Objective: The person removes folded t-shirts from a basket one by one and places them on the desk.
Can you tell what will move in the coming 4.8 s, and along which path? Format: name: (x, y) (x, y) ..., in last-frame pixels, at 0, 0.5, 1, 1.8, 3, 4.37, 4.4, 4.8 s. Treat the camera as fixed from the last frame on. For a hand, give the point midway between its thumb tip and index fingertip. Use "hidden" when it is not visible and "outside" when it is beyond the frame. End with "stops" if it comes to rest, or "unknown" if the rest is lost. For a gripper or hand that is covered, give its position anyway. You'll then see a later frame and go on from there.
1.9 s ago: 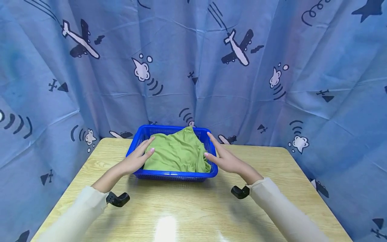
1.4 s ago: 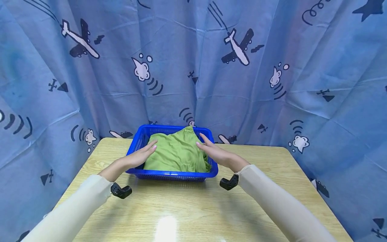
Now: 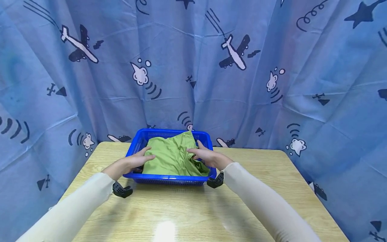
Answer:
green folded t-shirt: (174, 156) (174, 156) (173, 156) (174, 155) (175, 155) (196, 142) (197, 142) (211, 141)
right hand: (199, 145) (198, 146) (193, 148) (192, 148) (196, 148) (220, 129) (221, 129) (234, 130)

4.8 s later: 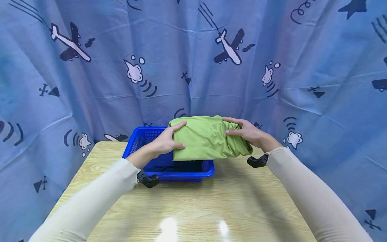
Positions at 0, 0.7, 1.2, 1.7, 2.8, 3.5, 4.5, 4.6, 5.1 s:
green folded t-shirt: (207, 138) (226, 143) (237, 146) (242, 150) (240, 159) (239, 162) stops
left hand: (193, 133) (212, 139) (227, 142) (230, 144) (229, 152) (228, 153) (217, 150) (213, 150) (190, 152)
right hand: (230, 125) (247, 134) (258, 136) (262, 140) (258, 151) (258, 154) (239, 145) (237, 144) (220, 145)

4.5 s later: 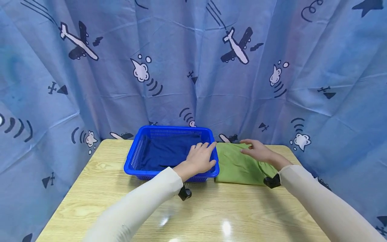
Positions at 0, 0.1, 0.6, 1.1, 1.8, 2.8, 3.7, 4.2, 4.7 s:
left hand: (222, 150) (218, 150) (195, 152) (173, 151) (161, 146) (162, 146) (162, 148) (164, 151) (163, 152)
right hand: (245, 145) (243, 145) (226, 145) (210, 147) (199, 145) (202, 144) (202, 143) (192, 148) (190, 152)

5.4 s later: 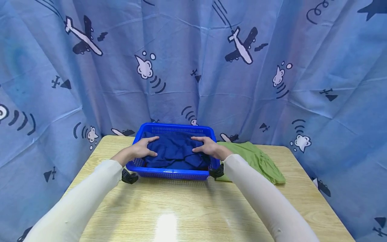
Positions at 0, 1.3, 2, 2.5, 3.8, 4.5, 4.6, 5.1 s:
navy blue folded t-shirt: (175, 151) (181, 138) (190, 139) (198, 137) (237, 143) (258, 151) (261, 152) (271, 159)
right hand: (198, 144) (208, 129) (219, 129) (229, 128) (264, 133) (284, 141) (286, 142) (295, 147)

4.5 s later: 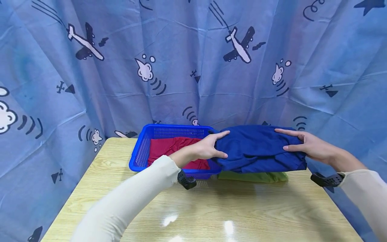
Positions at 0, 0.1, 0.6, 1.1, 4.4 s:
navy blue folded t-shirt: (258, 149) (260, 150) (270, 156) (279, 166) (298, 202)
left hand: (235, 143) (237, 143) (248, 150) (256, 161) (277, 208)
right hand: (284, 139) (285, 139) (294, 144) (301, 154) unknown

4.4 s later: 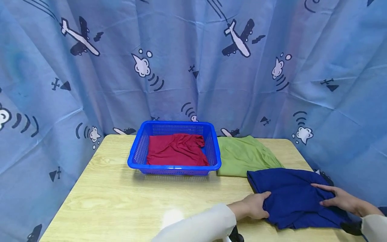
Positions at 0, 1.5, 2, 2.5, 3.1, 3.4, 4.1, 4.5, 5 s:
left hand: (276, 204) (278, 202) (270, 196) (250, 188) (219, 168) (200, 156) (170, 141) (168, 143) (167, 146)

